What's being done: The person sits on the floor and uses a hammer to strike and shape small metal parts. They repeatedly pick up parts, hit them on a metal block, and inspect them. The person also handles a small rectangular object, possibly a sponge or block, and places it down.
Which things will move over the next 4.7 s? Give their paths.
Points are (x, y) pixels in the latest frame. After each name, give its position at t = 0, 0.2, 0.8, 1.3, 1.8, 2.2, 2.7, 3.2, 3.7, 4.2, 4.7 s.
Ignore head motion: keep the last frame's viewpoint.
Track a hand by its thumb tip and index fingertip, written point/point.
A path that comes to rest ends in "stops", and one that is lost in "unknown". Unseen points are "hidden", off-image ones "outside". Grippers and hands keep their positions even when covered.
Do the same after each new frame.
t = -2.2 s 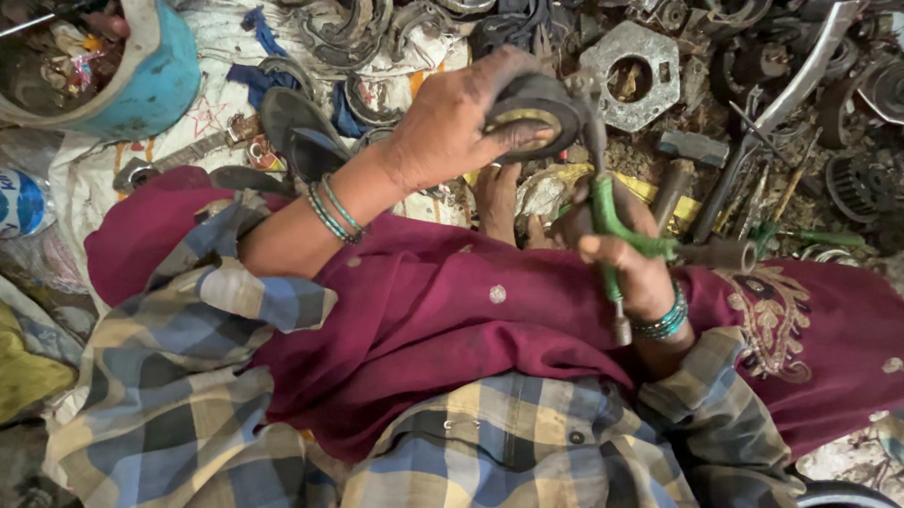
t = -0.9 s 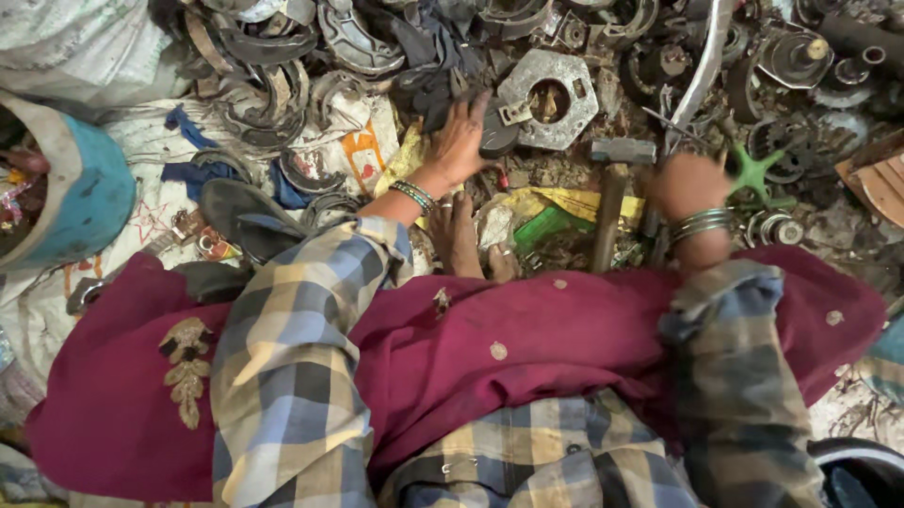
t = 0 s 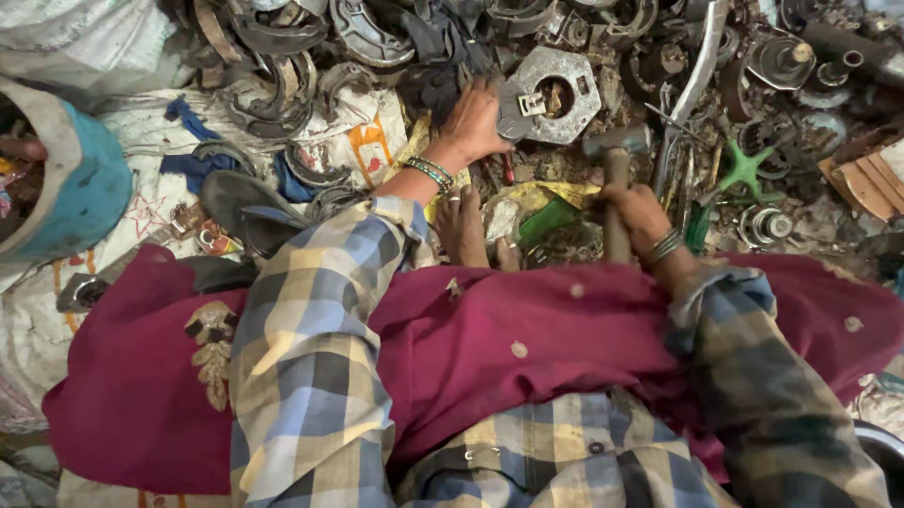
round black horn with brass centre: (506, 113) (510, 113) (513, 112) (499, 122) (513, 123) (502, 124) (549, 162) (561, 157) (525, 128) (503, 127) (504, 129)
hammer with wooden handle: (617, 172) (606, 136) (602, 110) (573, 127) (571, 133) (645, 106) (617, 103) (649, 112) (632, 112) (626, 110) (608, 109)
left hand: (511, 151)/(493, 75) (509, 144)/(498, 83) (512, 147)/(512, 85) (513, 152)/(499, 84) (517, 163)/(518, 78) (503, 165)/(490, 89) (477, 136)/(518, 87) (565, 186)/(587, 165) (521, 174)/(533, 97) (493, 168)/(493, 91) (498, 164)/(498, 94)
right hand: (601, 192)/(600, 192) (585, 185)/(616, 153) (588, 158)/(615, 131) (561, 172)/(588, 133) (559, 179)/(589, 137) (601, 157)/(636, 130) (595, 164)/(622, 131) (623, 157)/(635, 147) (595, 161)/(610, 143) (588, 164)/(610, 135) (573, 164)/(603, 129)

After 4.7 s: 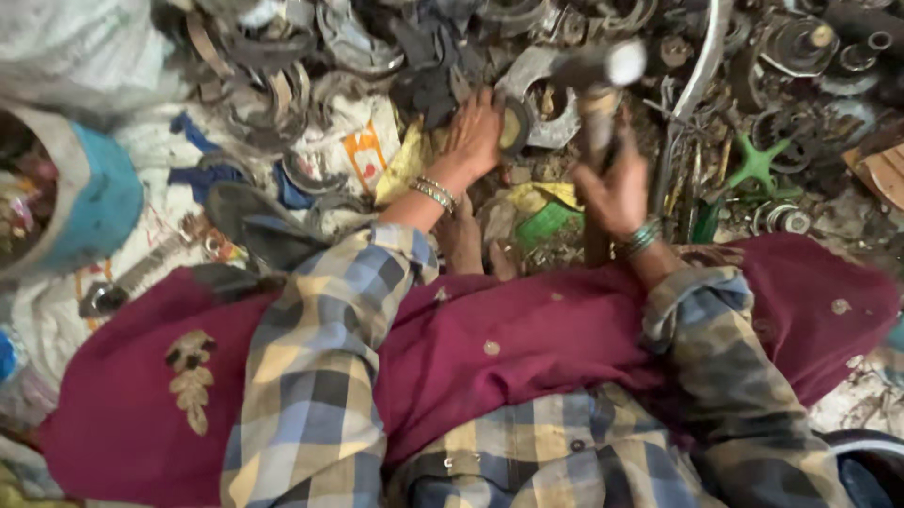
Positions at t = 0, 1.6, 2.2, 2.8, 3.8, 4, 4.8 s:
hammer with wooden handle: (599, 110) (563, 135) (564, 126) (561, 132) (774, 39) (612, 104) (587, 100)
left hand: (501, 162)/(499, 91) (503, 145)/(500, 87) (503, 143)/(500, 85) (509, 154)/(499, 95) (512, 163)/(497, 92) (512, 150)/(502, 98) (500, 142)/(497, 89)
right hand: (575, 162)/(606, 125) (554, 171)/(583, 133) (553, 165)/(587, 126) (553, 158)/(583, 121) outside (573, 112)/(624, 67) (566, 150)/(600, 113)

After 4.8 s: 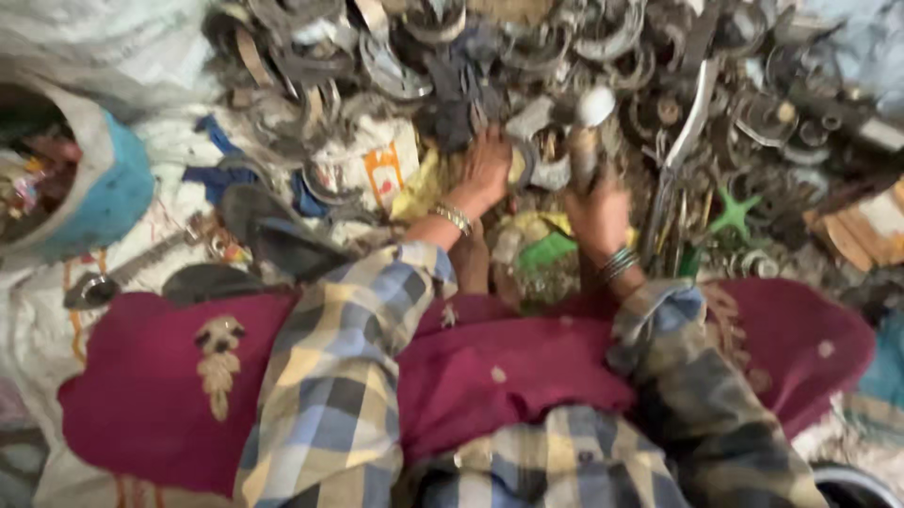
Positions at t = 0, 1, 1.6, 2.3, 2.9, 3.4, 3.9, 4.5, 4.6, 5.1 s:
hammer with wooden handle: (586, 147) (731, 92) (747, 74) (723, 101) (760, 90) (719, 113) (586, 155) (555, 167) (583, 145) (557, 162)
left hand: (501, 177)/(503, 130) (514, 205)/(504, 142) (516, 196)/(505, 136) (515, 206)/(503, 145) (514, 201)/(502, 130) (510, 191)/(501, 125) (502, 170)/(505, 113) (502, 172)/(502, 132) (497, 161)/(499, 122) (512, 188)/(505, 142)
right hand: (564, 189)/(597, 160) (740, 71)/(833, 30) (726, 72)/(823, 27) (713, 78)/(832, 26) (744, 74)/(882, 4) (684, 147)/(722, 118) (559, 195)/(596, 160) (547, 196)/(580, 162) (570, 192)/(597, 165) (562, 183)/(602, 142)

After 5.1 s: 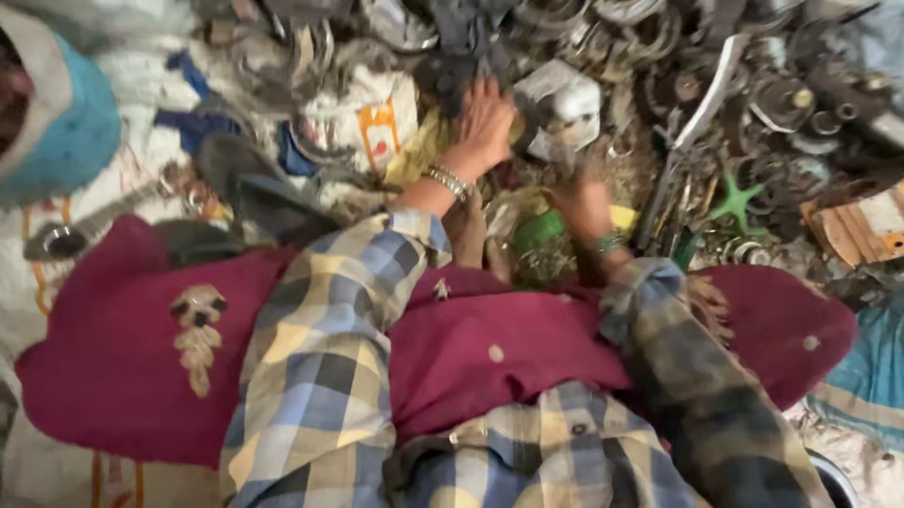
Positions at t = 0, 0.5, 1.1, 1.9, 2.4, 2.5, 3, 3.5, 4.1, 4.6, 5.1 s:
round black horn with brass centre: (508, 124) (511, 122) (512, 119) (504, 115) (505, 128) (502, 122) (533, 129) (529, 95) (521, 14) outside outside
hammer with wooden handle: (572, 138) (795, 89) (767, 117) (593, 161) (608, 181) stops
small flat metal bracket: hidden hidden hidden hidden hidden hidden (572, 126) (587, 125) (603, 135) (522, 199) (578, 15)
left hand: (511, 155)/(507, 105) (513, 159)/(508, 90) (511, 156)/(507, 88) (506, 152)/(503, 76) (518, 130)/(511, 89) (512, 130)/(510, 90) (531, 134)/(552, 107) (549, 80)/(553, 61) outside outside outside
right hand: (564, 155)/(611, 114) (765, 60)/(891, 9) (747, 98)/(837, 48) (572, 165)/(565, 171) (592, 148)/(607, 149) (588, 144)/(594, 136) (595, 123)/(552, 123) (600, 134)/(596, 121) (601, 148)/(587, 128) (504, 210)/(507, 191) (552, 47)/(579, 25)

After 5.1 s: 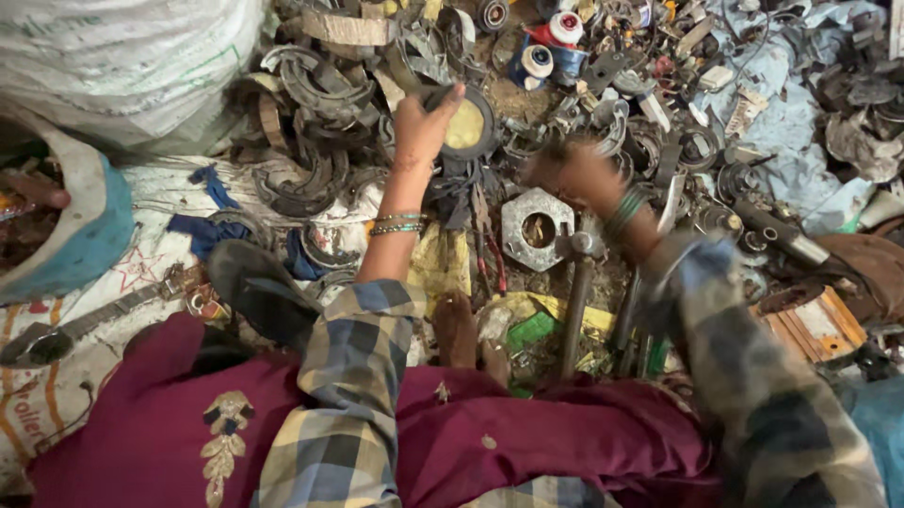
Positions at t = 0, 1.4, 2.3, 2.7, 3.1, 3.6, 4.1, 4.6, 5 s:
round black horn with brass centre: (460, 123) (636, 229) (629, 232) (625, 236) (630, 235) (628, 236) (589, 250) (586, 243) (587, 235)
left hand: (463, 85)/(455, 94) (628, 249)/(649, 208) (617, 184)/(623, 145) (639, 250)/(639, 218) (648, 232)/(651, 216) (635, 234)/(652, 188) (592, 222)/(601, 210) (587, 286)/(616, 213) (592, 285)/(612, 196)
right hand: (531, 173)/(552, 156) (624, 246)/(652, 226) (637, 253)/(663, 234) (637, 254)/(656, 239) (624, 252)/(659, 235) (629, 247)/(647, 232) (607, 250)/(609, 225) (624, 234)/(581, 216) (617, 226)/(583, 204)

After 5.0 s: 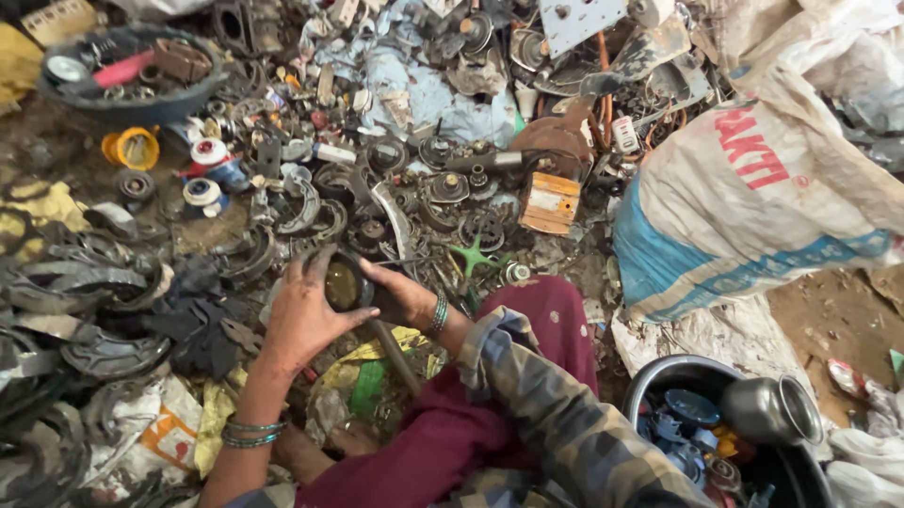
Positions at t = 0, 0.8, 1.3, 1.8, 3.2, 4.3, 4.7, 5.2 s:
round black horn with brass centre: (343, 281) (343, 289) (341, 303) (294, 313) (322, 317) (319, 314) (321, 316) (302, 317)
hammer with wooden handle: (384, 339) (384, 339) (384, 339) (379, 320) (381, 275) (360, 312) (392, 274) (348, 304)
left hand: (373, 314)/(327, 244) (368, 311)/(333, 259) (350, 322)/(337, 260) (313, 311)/(284, 312) (330, 327)/(318, 316) (323, 325)/(311, 319) (329, 327)/(306, 319) (304, 328)/(283, 308)
right hand: (361, 256)/(330, 258) (350, 254)/(325, 278) (335, 283)/(325, 297) (356, 332)/(376, 323) (385, 291)/(387, 291) (370, 315)/(374, 302) (386, 295)/(386, 294) (367, 316)/(369, 308)

